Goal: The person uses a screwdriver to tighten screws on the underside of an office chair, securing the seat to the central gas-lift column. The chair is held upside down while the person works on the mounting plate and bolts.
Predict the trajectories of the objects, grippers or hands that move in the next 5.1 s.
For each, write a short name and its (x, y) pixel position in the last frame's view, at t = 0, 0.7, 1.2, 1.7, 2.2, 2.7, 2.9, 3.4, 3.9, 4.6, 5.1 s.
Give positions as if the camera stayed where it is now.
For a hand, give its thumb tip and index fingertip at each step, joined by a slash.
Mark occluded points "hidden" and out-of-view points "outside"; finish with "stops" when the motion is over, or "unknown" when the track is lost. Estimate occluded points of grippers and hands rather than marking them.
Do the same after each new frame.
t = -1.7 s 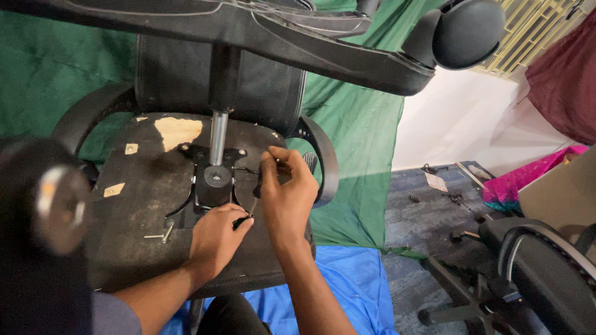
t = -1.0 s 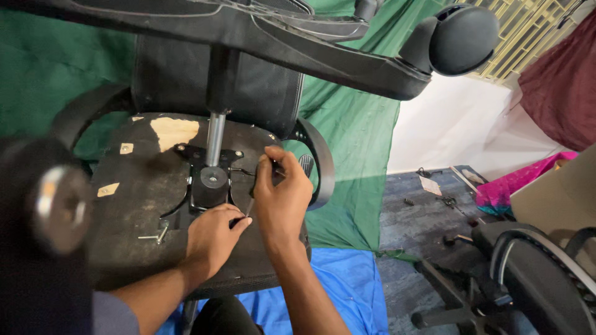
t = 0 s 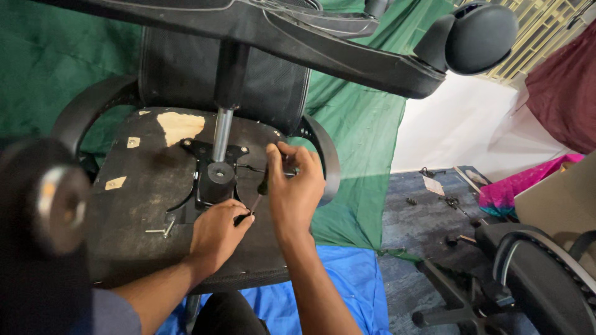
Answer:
right hand: (271, 152)/(282, 149) (272, 152)/(283, 154) (266, 151)/(274, 148) (272, 148)/(279, 143) (258, 155)/(267, 152) (265, 155)/(278, 156) (266, 150)/(275, 151) (270, 158)/(280, 155) (267, 155)/(276, 150) (266, 158)/(274, 153) (272, 150)/(279, 148)

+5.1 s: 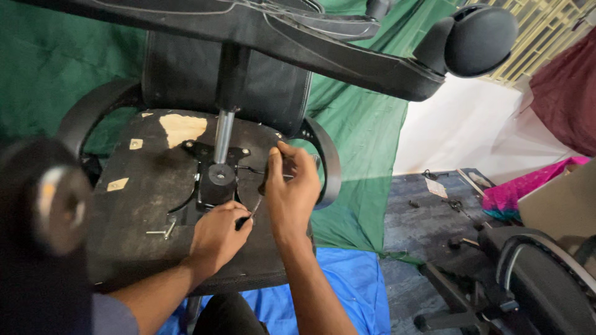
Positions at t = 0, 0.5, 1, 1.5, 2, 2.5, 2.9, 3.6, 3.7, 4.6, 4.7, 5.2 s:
left hand: (251, 221)/(248, 216) (251, 220)/(249, 218) (252, 220)/(248, 216) (250, 221)/(247, 219) (249, 221)/(244, 220) (248, 221)/(247, 217) (251, 227)/(246, 216) (247, 247)/(243, 229) (245, 239)/(241, 228) (255, 217)/(253, 208) stops
right hand: (273, 150)/(280, 148) (271, 153)/(277, 148) (267, 154)/(277, 154) (269, 153)/(278, 151) (269, 146)/(277, 146) (262, 155)/(272, 152) (267, 150)/(271, 144) (275, 148)/(282, 145) (276, 151)/(287, 150) (268, 154)/(279, 154) (269, 147)/(279, 148) (265, 150)/(274, 147)

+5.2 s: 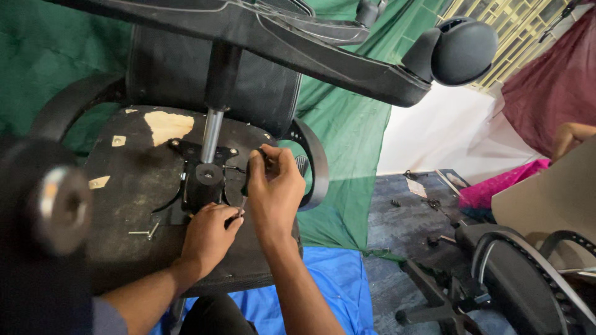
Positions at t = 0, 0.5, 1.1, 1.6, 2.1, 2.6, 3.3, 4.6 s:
black-handled screwdriver: (247, 186) (252, 184) (268, 185) (288, 188) (292, 195) (302, 196) (322, 199) (298, 173)
office chair seat with gas-lift column and wheeled base: (208, 165) (208, 165) (208, 165) (219, 170) (214, 160) (208, 146) (235, 161) (229, 173)
black mesh-back office chair with armrests: (245, 83) (245, 83) (245, 83) (245, 83) (268, 76) (330, 77) (421, 118) (403, 157)
silver screw with washer: (240, 213) (243, 209) (219, 222) (200, 224) stops
left hand: (242, 219)/(240, 212) (242, 218)/(239, 211) (232, 219)/(229, 206) (140, 263)/(90, 244) (105, 261)/(87, 259) (94, 235)/(84, 231) (285, 253)/(254, 249) (257, 219)/(251, 223)
right hand: (254, 150)/(262, 147) (252, 165)/(265, 144) (285, 156)/(298, 146) (282, 190)/(290, 190) (274, 212)/(294, 188) (238, 237)/(261, 210) (335, 138)/(326, 150) (310, 142)/(303, 131)

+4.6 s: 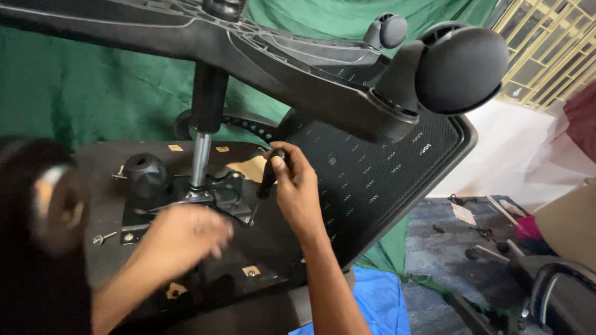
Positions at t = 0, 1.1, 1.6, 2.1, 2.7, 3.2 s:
black-handled screwdriver: (264, 188) (257, 186) (249, 183) stops
silver screw with washer: (250, 222) (240, 223) (237, 222) (242, 217) hidden hidden
left hand: (227, 233)/(223, 237) (246, 215)/(243, 216) (237, 222)/(239, 219) (246, 221)/(241, 217) stops
right hand: (275, 158)/(271, 147) (258, 160)/(266, 157) (248, 159)/(258, 154) (250, 157)/(258, 153) (250, 154)/(261, 156) (255, 153)/(261, 151)

